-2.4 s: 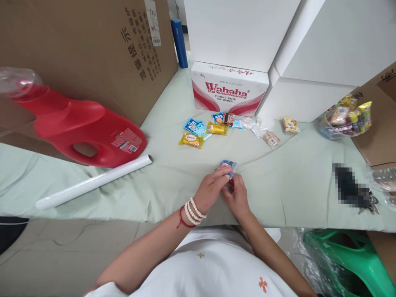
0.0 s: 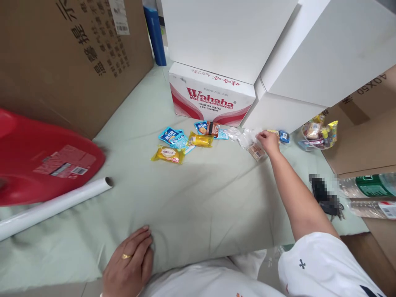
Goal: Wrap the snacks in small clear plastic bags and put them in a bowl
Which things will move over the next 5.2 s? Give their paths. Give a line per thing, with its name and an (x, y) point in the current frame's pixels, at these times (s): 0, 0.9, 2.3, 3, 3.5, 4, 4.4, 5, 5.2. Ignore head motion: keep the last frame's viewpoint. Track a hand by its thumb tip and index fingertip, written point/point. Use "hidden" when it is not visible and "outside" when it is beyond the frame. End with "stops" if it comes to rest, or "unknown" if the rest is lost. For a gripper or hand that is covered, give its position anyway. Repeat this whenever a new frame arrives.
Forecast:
clear plastic sheet: (255, 137) (229, 190) (222, 192) (218, 174) (212, 175) (221, 191) (220, 190) (224, 187) (227, 187)
left hand: (148, 243)/(155, 241) (203, 184)/(201, 185) (198, 180)/(196, 183) (191, 170)/(188, 174) (191, 170)/(190, 176) (189, 170)/(198, 175) (208, 189)/(205, 193) (210, 188)/(208, 193) (217, 208)/(212, 199)
right hand: (256, 136)/(257, 137) (244, 185)/(248, 185) (244, 181)/(246, 184) (260, 195)/(262, 198) (219, 177)/(226, 167) (236, 181)/(238, 184) (235, 179)/(238, 184) (240, 180)/(242, 185) (247, 179)/(247, 181)

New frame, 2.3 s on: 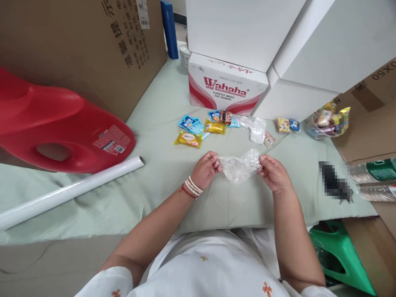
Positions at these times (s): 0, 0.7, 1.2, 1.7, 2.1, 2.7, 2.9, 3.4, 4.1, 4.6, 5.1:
clear plastic sheet: (239, 167) (236, 156) (229, 158) (240, 171) (239, 170) (241, 168) (244, 168) (242, 165) (243, 162) (241, 159) (242, 159)
left hand: (219, 156)/(215, 161) (210, 150)/(207, 155) (211, 150)/(208, 156) (210, 148)/(215, 155) (227, 165)/(222, 171) (228, 165)/(225, 171) (234, 182)/(228, 177) (231, 179)/(228, 173) (233, 172)/(227, 179) (235, 178)/(229, 179) (237, 182)/(227, 179)
right hand: (259, 158)/(260, 162) (272, 174)/(273, 178) (234, 158)/(240, 150) (251, 159)/(252, 164) (249, 158)/(251, 164) (254, 160)/(254, 165) (260, 159)/(260, 162) (255, 172)/(258, 167) (227, 185)/(227, 182) (233, 178)/(230, 182) (237, 175)/(236, 180)

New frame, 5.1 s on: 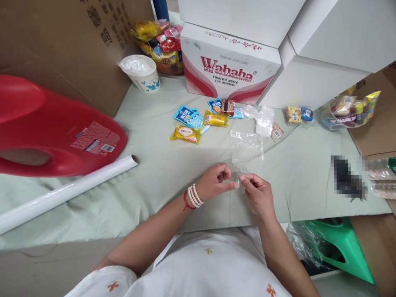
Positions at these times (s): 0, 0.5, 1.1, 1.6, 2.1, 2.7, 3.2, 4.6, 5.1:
clear plastic sheet: (246, 156) (247, 156) (258, 165) (240, 164) (230, 172) (233, 165) (234, 164) (237, 170) (237, 170)
red and brown snack packet: (228, 106) (228, 106) (228, 106) (228, 106) (228, 106) (228, 106) (228, 106) (224, 97) (247, 139)
left hand: (241, 184)/(229, 180) (235, 173)/(229, 181) (224, 165)/(221, 160) (213, 157)/(211, 162) (210, 183)/(210, 176) (218, 158)/(214, 166) (211, 159)/(208, 152) (220, 189)/(219, 161) (213, 191)/(217, 163)
right hand: (241, 176)/(240, 180) (245, 173)/(244, 182) (252, 175)/(251, 182) (264, 182)/(260, 189) (242, 167)/(243, 164) (254, 158)/(253, 157) (261, 154)/(260, 160) (219, 104)/(228, 104) (245, 146)/(247, 142)

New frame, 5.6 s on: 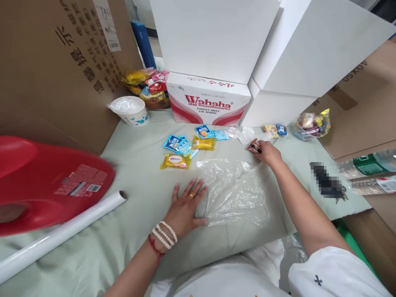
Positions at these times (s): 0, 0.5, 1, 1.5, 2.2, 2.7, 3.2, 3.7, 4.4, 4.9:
clear plastic sheet: (232, 191) (232, 191) (232, 191) (234, 194) (230, 186) (234, 186) (235, 187) (234, 188) (228, 183) (231, 195)
red and brown snack packet: (255, 147) (259, 146) (241, 190) (231, 196) (231, 196) (231, 196) (231, 196) (225, 189) (210, 186) (223, 196)
left hand: (204, 218)/(207, 189) (206, 218)/(207, 189) (206, 219)/(206, 187) (204, 226)/(214, 213) (200, 194)/(200, 200) (214, 203)/(218, 194) (211, 198)/(215, 198) (212, 180)/(213, 181) (208, 174)/(205, 174) (213, 185)/(222, 178)
right hand: (255, 154)/(258, 144) (256, 154)/(260, 147) (245, 196)/(236, 182) (248, 225)/(243, 210) (249, 192)/(248, 196) (246, 190)/(247, 193) (231, 175)/(223, 175) (213, 161)/(222, 165) (215, 193)/(206, 186) (221, 186)/(217, 188)

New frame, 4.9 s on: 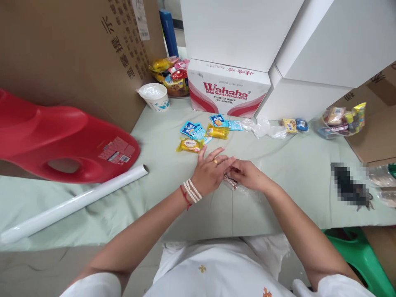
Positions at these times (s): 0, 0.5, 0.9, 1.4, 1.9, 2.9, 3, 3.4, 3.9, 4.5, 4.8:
clear plastic sheet: (238, 183) (233, 175) (239, 167) (239, 170) (243, 167) (247, 166) (244, 166) (242, 166) (242, 165) (234, 172) (228, 172)
red and brown snack packet: (231, 179) (230, 174) (232, 175) (235, 171) (236, 171) (238, 170) (237, 170) (236, 173) (238, 170) (233, 172) (227, 173)
left hand: (223, 170)/(231, 165) (224, 161)/(227, 163) (224, 184)/(230, 186) (229, 182)/(235, 177) (231, 182)/(240, 178) (231, 184)/(244, 176) (230, 182)/(244, 173) (232, 172)/(236, 171) (238, 181)/(244, 181) (234, 182)/(239, 182) (226, 178)/(230, 175)
right hand: (230, 172)/(225, 173) (240, 173)/(239, 176) (239, 169)/(243, 159) (241, 169)/(238, 168) (258, 167)/(256, 169) (248, 163)/(251, 155) (249, 168)/(250, 159) (249, 162)/(249, 162) (244, 156)/(248, 157) (237, 174)/(232, 173) (232, 175)/(224, 171)

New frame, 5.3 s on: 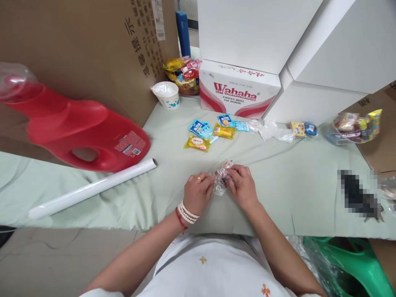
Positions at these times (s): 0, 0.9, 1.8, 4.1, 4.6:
clear plastic sheet: (222, 177) (220, 178) (224, 171) (315, 133) (315, 133)
red and brown snack packet: (222, 178) (220, 179) (224, 172) (315, 133) (315, 133)
white paper cup covered in film: (167, 95) (167, 95) (167, 95) (165, 88) (214, 133)
left hand: (212, 180)/(216, 179) (213, 189)/(212, 191) (224, 172)/(224, 167) (177, 102)/(173, 94) (209, 148)/(213, 146)

